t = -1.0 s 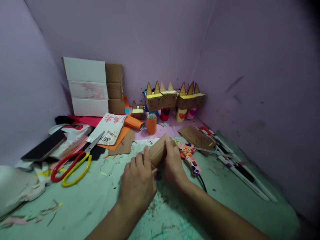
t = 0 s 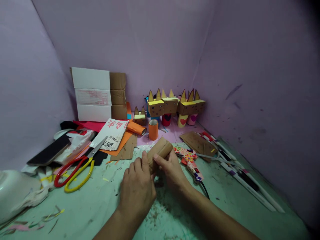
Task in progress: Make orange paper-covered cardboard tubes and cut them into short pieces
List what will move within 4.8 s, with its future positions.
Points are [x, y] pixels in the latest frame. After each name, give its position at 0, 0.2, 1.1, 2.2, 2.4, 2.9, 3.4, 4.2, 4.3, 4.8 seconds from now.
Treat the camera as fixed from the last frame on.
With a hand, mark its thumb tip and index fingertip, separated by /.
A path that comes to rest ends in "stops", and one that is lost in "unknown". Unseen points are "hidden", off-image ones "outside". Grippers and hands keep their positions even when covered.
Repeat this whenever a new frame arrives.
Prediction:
long brown cardboard tube: [153, 159] [154, 160] [154, 152] [142, 154] [144, 153] [144, 154] [140, 151] [152, 173] [152, 174] [149, 171]
left hand: [148, 172]/[145, 152] [149, 173]/[147, 153] [140, 161]/[138, 156] [124, 160]/[127, 152] [127, 161]/[127, 153] [130, 158]/[127, 155] [125, 155]/[124, 154] [152, 168]/[159, 173] [152, 167]/[159, 172] [150, 162]/[157, 170]

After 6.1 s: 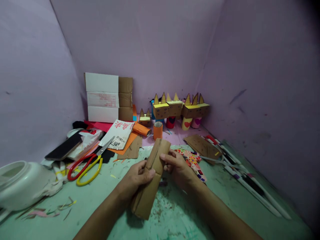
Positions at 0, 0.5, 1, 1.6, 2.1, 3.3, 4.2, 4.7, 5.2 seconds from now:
long brown cardboard tube: [153, 173] [154, 174] [154, 175] [154, 175] [153, 174] [154, 175] [155, 174] [154, 182] [153, 183]
left hand: [158, 172]/[160, 166] [158, 174]/[153, 157] [157, 175]/[149, 152] stops
right hand: [159, 156]/[158, 151] [157, 158]/[157, 150] [158, 159]/[155, 151] [158, 158]/[155, 152] [158, 157]/[155, 149] [157, 157]/[155, 151] [161, 155]/[157, 153] [156, 161]/[150, 155] [160, 155]/[156, 150]

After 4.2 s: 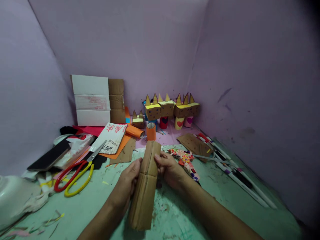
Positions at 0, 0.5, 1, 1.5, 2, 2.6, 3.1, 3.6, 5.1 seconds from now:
long brown cardboard tube: [147, 177] [147, 186] [146, 187] [140, 180] [140, 178] [137, 176] [141, 179] [141, 181] [139, 179]
colorful patterned hot glue gun: [185, 159] [185, 159] [185, 159] [182, 158] [173, 158] [165, 152] [165, 155] [165, 149] [164, 156]
right hand: [153, 157]/[150, 155] [148, 164]/[143, 158] [152, 157]/[149, 152] [180, 164]/[191, 172] [172, 169]/[180, 175] [167, 164]/[163, 161] [163, 167]/[158, 159] [162, 162]/[161, 160] [163, 168]/[166, 173]

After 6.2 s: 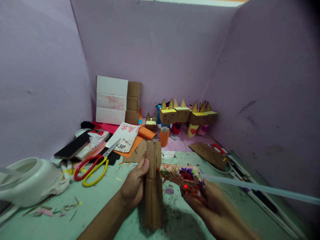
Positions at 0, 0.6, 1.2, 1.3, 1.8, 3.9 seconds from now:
colorful patterned hot glue gun: [185, 178] [184, 186] [184, 193] [184, 194] [183, 192] hidden
left hand: [150, 159]/[151, 152] [150, 158]/[153, 151] [151, 159]/[155, 160] [151, 158]/[155, 159] [151, 158]/[153, 159] [148, 156]/[150, 156]
right hand: [184, 191]/[177, 191] [184, 201]/[178, 203] [186, 210]/[173, 198] [186, 211]/[173, 198] [183, 208]/[171, 194] unknown

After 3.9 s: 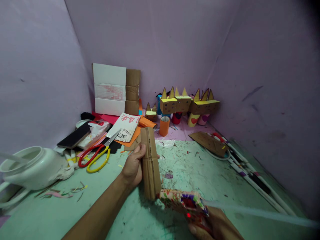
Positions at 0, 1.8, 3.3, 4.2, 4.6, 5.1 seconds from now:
long brown cardboard tube: [150, 161] [152, 162] [155, 166] [154, 164] [155, 165] [154, 157]
colorful patterned hot glue gun: hidden hidden [183, 170] [187, 143] [180, 145] [184, 150]
left hand: [148, 144]/[150, 144] [148, 146]/[153, 145] [153, 149]/[157, 143] [152, 148]/[155, 148] [151, 149]/[157, 152] [147, 148]/[146, 139]

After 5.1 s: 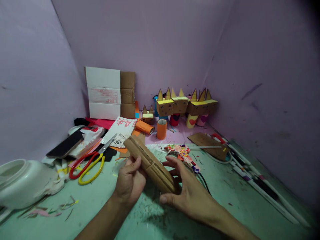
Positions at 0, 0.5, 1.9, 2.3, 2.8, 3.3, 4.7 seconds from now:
long brown cardboard tube: [150, 165] [153, 164] [177, 192] [178, 195] [177, 195] [178, 200] [178, 202]
left hand: [142, 156]/[141, 145] [147, 159]/[143, 147] [157, 197]/[164, 181] [160, 200]/[166, 185] [160, 200]/[169, 186] [159, 204]/[169, 189] [152, 211]/[166, 192]
right hand: [159, 199]/[164, 161] [169, 180]/[166, 163] [201, 202]/[194, 186] [201, 206]/[196, 193] [200, 206]/[195, 192] [202, 212]/[197, 200] [208, 214]/[201, 207]

